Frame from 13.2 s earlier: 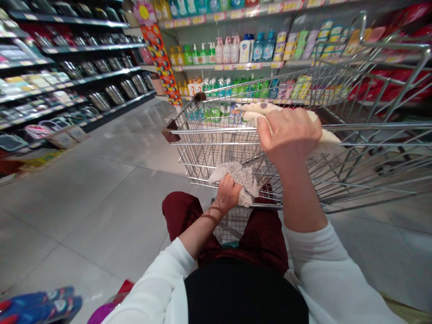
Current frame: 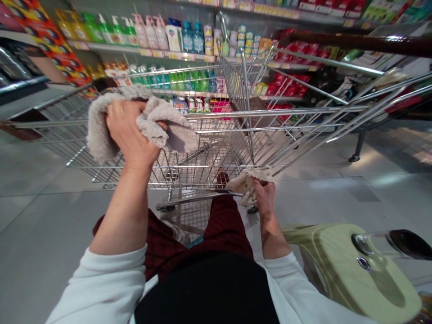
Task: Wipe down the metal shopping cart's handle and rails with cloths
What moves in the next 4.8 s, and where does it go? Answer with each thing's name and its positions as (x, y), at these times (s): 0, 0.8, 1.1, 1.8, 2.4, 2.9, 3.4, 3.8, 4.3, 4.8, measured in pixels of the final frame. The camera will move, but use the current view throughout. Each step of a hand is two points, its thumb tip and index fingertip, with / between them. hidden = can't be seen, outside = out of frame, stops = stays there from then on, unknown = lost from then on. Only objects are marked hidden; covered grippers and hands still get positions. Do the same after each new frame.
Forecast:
grey fluffy cloth: (149, 118) (149, 117) (149, 118) (148, 118) (149, 118) (148, 118) (149, 117) (147, 118) (151, 119) (158, 120)
cream spotted cloth: (249, 183) (243, 191) (264, 175) (269, 175) (251, 185) (271, 177) (278, 177) (285, 177) (255, 187) (255, 184)
right hand: (253, 177)/(252, 178) (247, 187)/(246, 188) (258, 176)/(259, 175) (263, 177)/(264, 178) (247, 185)/(247, 189) (269, 178)/(268, 178) unknown

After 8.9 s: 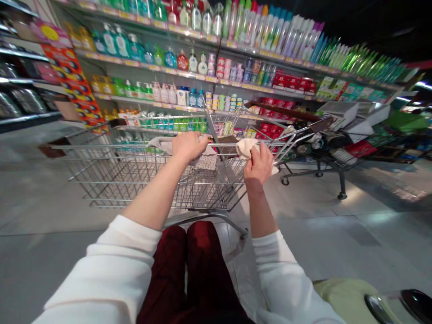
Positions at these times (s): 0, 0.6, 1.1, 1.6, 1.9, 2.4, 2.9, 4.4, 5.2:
grey fluffy cloth: (169, 145) (168, 147) (166, 147) (165, 147) (165, 147) (164, 147) (164, 147) (165, 148) (118, 153)
cream spotted cloth: (251, 150) (232, 180) (238, 160) (213, 183) (230, 174) (228, 182) (258, 156) (255, 178) (255, 155)
metal shopping cart: (189, 168) (190, 169) (193, 169) (191, 170) (193, 170) (191, 169) (189, 170) (192, 170) (198, 171)
left hand: (208, 137)/(201, 142) (204, 138)/(198, 142) (203, 138)/(198, 142) (202, 138)/(198, 142) (202, 138)/(197, 141) (202, 138)/(198, 141) (201, 138)/(197, 141) (202, 138)/(197, 141) (158, 143)/(159, 143)
right hand: (251, 160)/(248, 150) (226, 186)/(221, 179) (232, 167)/(228, 156) (210, 189)/(204, 183) (224, 178)/(219, 173) (227, 187)/(221, 179) (258, 164)/(255, 155) (256, 185)/(255, 178) (254, 141)/(255, 149)

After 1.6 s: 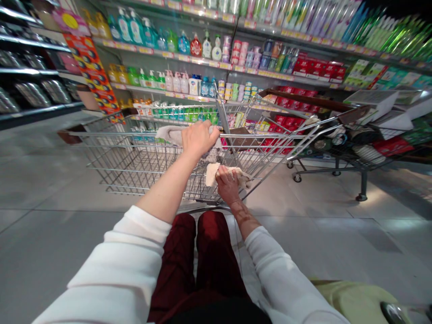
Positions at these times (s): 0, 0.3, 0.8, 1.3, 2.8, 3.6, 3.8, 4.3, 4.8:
grey fluffy cloth: (177, 136) (177, 136) (176, 136) (176, 135) (177, 137) (133, 141) (139, 142) (150, 144) (151, 145)
cream spotted cloth: (223, 175) (241, 167) (239, 175) (272, 149) (268, 172) (270, 147) (273, 149) (290, 150) (283, 140)
metal shopping cart: (203, 160) (204, 161) (202, 159) (200, 160) (203, 160) (209, 161) (213, 162) (222, 163) (220, 164)
left hand: (215, 127)/(210, 131) (215, 127)/(209, 131) (214, 127)/(210, 130) (214, 127)/(209, 131) (214, 127)/(209, 131) (171, 132)/(171, 131) (176, 133)/(175, 133) (185, 135)/(185, 134) (188, 135)/(187, 136)
right hand: (220, 180)/(213, 174) (235, 170)/(229, 165) (237, 179)/(232, 172) (272, 157)/(270, 147) (268, 179)/(268, 172) (270, 132)/(270, 141) (276, 135)/(275, 144) (295, 139)/(290, 147) (280, 151)/(281, 145)

